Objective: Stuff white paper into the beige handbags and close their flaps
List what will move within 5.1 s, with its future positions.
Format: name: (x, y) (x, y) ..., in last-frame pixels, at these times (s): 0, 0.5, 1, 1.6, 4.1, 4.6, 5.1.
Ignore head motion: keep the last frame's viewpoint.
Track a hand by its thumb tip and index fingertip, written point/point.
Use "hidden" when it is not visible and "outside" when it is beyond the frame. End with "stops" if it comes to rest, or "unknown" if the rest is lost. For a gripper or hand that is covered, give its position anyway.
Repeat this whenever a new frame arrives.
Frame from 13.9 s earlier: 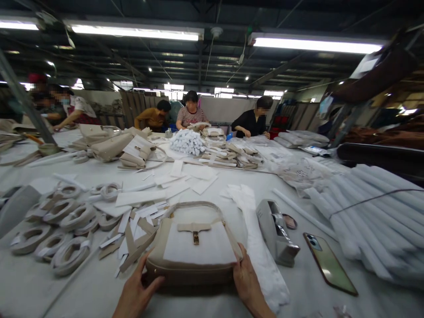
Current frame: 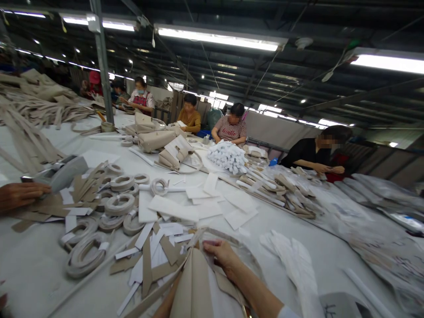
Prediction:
beige handbag with white-wrapped flap: (209, 292) (204, 300) (220, 298) (225, 312) (215, 304) (213, 261) outside
clear plastic bag: (245, 258) (242, 261) outside stops
right hand: (203, 247)/(201, 248) (209, 247)/(207, 232) unknown

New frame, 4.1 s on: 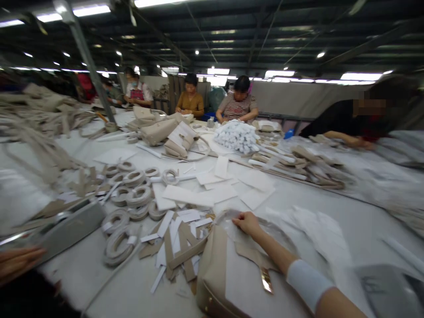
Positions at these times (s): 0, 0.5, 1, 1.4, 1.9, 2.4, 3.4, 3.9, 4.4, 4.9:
beige handbag with white-wrapped flap: (248, 283) (240, 243) (277, 308) (276, 313) (275, 307) (271, 302) (261, 296) (259, 293) (257, 292) (261, 302)
right hand: (239, 221)/(241, 225) (234, 211)/(242, 219) (389, 311)/(361, 292) outside outside/(288, 299) outside outside outside unknown

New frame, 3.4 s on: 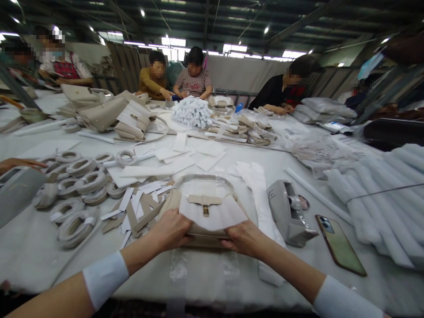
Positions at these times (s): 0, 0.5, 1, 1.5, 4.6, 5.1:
right hand: (223, 240)/(229, 238) (227, 228)/(220, 230) unknown

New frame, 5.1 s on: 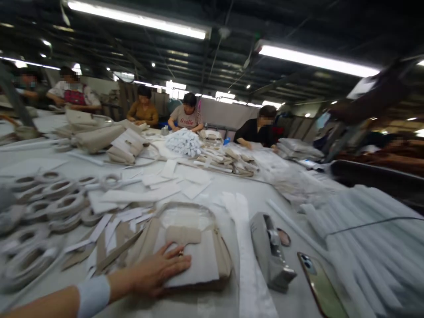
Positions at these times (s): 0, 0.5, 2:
white foam roll: hidden (174, 312) (187, 282)
left hand: (165, 290)/(190, 266) (163, 278)/(185, 269) (157, 301)/(192, 263)

